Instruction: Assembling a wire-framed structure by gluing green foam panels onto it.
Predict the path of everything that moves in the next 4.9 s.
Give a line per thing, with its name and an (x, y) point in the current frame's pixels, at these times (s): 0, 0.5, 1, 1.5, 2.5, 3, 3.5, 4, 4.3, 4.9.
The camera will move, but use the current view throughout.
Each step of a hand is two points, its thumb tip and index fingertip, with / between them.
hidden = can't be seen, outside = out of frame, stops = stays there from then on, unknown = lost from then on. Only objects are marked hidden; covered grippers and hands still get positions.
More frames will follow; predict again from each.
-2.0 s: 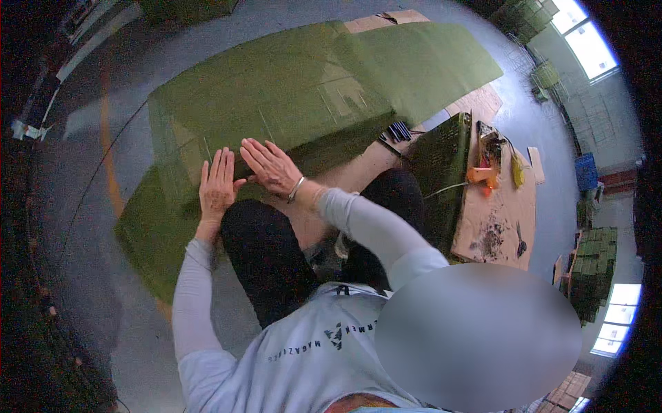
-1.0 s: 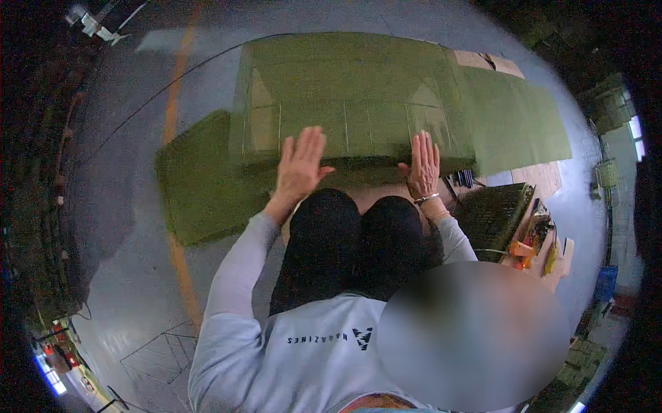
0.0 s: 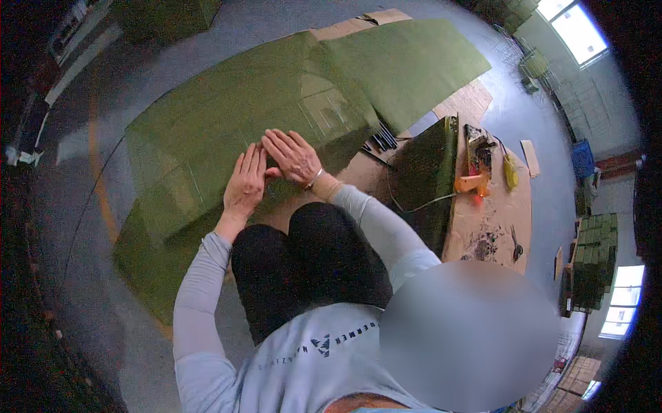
wire-framed box covered in green mesh: (248, 139) (249, 142) (248, 138) (248, 139) (237, 137) (230, 130) (230, 125) (231, 115) (237, 118) (226, 130)
left hand: (269, 175)/(264, 148) (244, 194)/(230, 167) (229, 203)/(212, 177) (204, 218)/(186, 195) (187, 223)/(171, 203) (199, 204)/(183, 187) (217, 194)/(196, 170) (198, 208)/(178, 187) (196, 210)/(179, 193) (186, 221)/(175, 201)
right hand: (265, 173)/(264, 136) (314, 154)/(324, 115) (338, 146)/(350, 114) (340, 144)/(355, 113) (307, 151)/(313, 119) (268, 142)/(269, 110) (226, 184)/(209, 159) (222, 191)/(209, 160) (291, 133)/(301, 105) (304, 120)/(309, 97)

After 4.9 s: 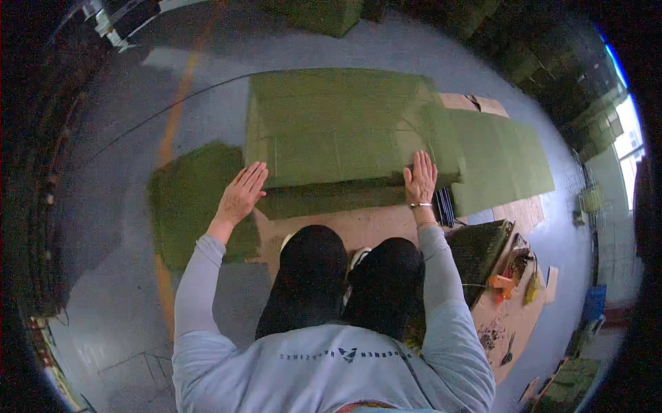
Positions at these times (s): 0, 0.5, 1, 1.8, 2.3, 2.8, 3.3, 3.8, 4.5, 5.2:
wire-framed box covered in green mesh: (343, 139) (326, 136) (326, 135) (328, 132) (352, 133) (357, 131) (349, 135) (324, 116) (370, 110) (372, 127)
left hand: (263, 192)/(266, 170) (268, 204)/(254, 193) (280, 188)/(276, 194) (295, 176)/(274, 158) (278, 158)/(253, 146) (267, 152)/(248, 148) (259, 154)/(258, 168) (220, 183)/(233, 195) (331, 205)/(339, 206) (291, 150)/(296, 152)
right hand: (405, 168)/(418, 151) (419, 165)/(425, 150) (436, 165)/(440, 151) (420, 167)/(429, 151) (404, 162)/(420, 150) (438, 156)/(453, 153) (449, 156)/(447, 165) (430, 87)/(431, 89) (430, 101)/(434, 99) (395, 186)/(406, 184)

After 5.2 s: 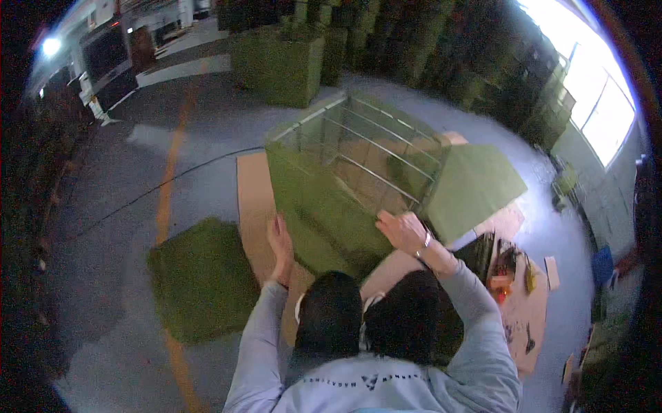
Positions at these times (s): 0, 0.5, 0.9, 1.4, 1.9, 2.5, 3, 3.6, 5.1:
wire-framed box covered in green mesh: (346, 184) (365, 202) (374, 190) (394, 179) (409, 178) (370, 173) (357, 182) (358, 186) (385, 171)
orange hot glue gun: (502, 281) (502, 281) (502, 281) (502, 281) (507, 290) (516, 284) (501, 219) (472, 202) (463, 206)
left hand: (280, 219)/(284, 219) (367, 228)/(363, 212) (389, 247)/(390, 222) (395, 238)/(391, 226) (407, 238)/(403, 236) (408, 239)/(400, 237) (399, 223)/(395, 212) (404, 209)/(406, 201) (439, 202)/(438, 202)
right hand: (376, 226)/(385, 222) (379, 239)/(381, 226) (431, 239)/(431, 230) (501, 294)/(502, 293) (502, 288)/(498, 302) (487, 290)/(484, 288) (482, 230)/(475, 225) (476, 204)/(467, 195) (476, 214)/(476, 208)

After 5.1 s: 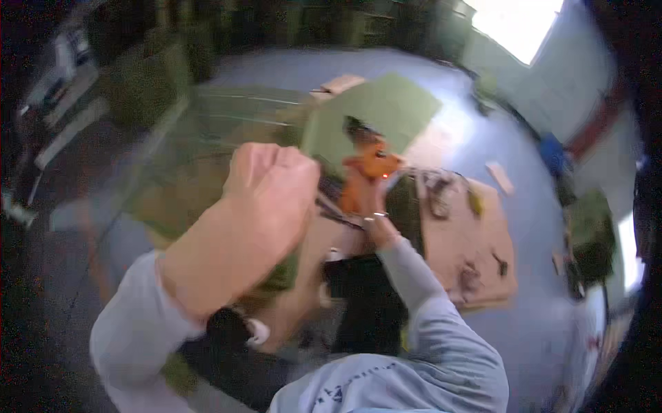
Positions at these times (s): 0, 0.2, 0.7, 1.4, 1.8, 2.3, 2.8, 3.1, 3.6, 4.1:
wire-framed box covered in green mesh: (212, 176) (212, 176) (212, 176) (231, 174) (229, 180) (235, 184) (217, 217) (218, 207) (204, 158) (220, 182)
orange hot glue gun: (370, 160) (369, 156) (395, 155) (401, 157) (388, 151) (369, 180) (366, 245) (383, 209) (408, 175) (419, 180)
left hand: (299, 184)/(300, 184) (400, 207)/(396, 200) (322, 164)/(319, 152) (201, 157)/(194, 153) (211, 175)/(201, 174) (216, 179)/(205, 181) (220, 205)/(205, 214) (219, 188)/(196, 197) (169, 112)/(151, 123) (226, 188)/(213, 193)
right hand: (388, 166)/(388, 157) (375, 164)/(376, 157) (368, 162)/(376, 157) (381, 161)/(382, 155) (364, 162)/(369, 150) (353, 210)/(349, 193) (370, 285)/(353, 261) (383, 249)/(367, 225) (401, 193)/(394, 179) (417, 209)/(404, 183)

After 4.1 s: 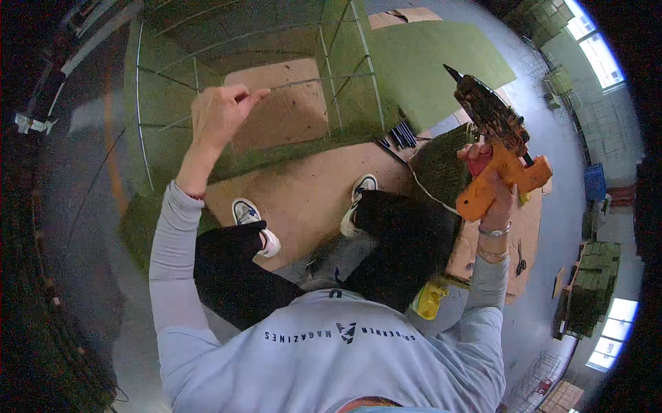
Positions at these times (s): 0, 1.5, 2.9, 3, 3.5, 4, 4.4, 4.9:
wire-framed box covered in green mesh: (259, 88) (267, 167) (255, 175) stops
orange hot glue gun: (499, 147) (323, 274) (309, 264) (308, 264) (298, 265) (320, 260) (327, 261) (347, 261)
left hand: (265, 95)/(247, 101) (240, 185)/(233, 183) (248, 182)/(240, 178) (247, 182)/(239, 178) (247, 179)/(239, 177) stops
right hand: (490, 178)/(481, 143) (323, 309)/(320, 284) (317, 304)/(309, 284) (315, 303)/(307, 284) (306, 306)/(298, 285) (319, 300)/(318, 288) (325, 298)/(324, 290) (344, 294)/(340, 284)

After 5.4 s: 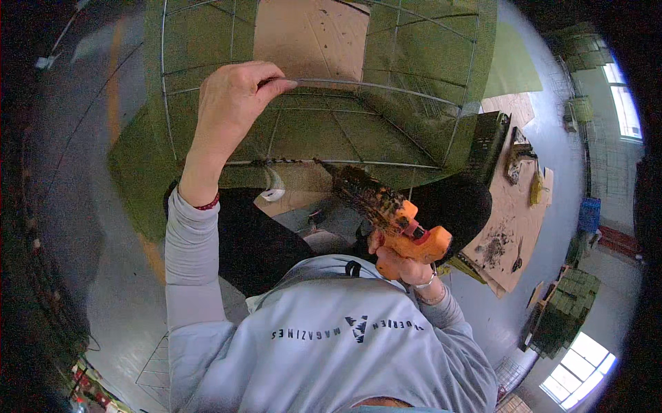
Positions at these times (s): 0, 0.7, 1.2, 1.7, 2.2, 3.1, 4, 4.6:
orange hot glue gun: (393, 214) (399, 219) (417, 223) (419, 218) (396, 221) (414, 225) (416, 227) (428, 228)
right hand: (373, 254)/(368, 241) (376, 255)/(375, 237) (394, 259)/(395, 245) (395, 256)/(392, 243) (387, 251)/(379, 238) (398, 256)/(387, 242) (389, 261)/(391, 242) (400, 259)/(405, 244)

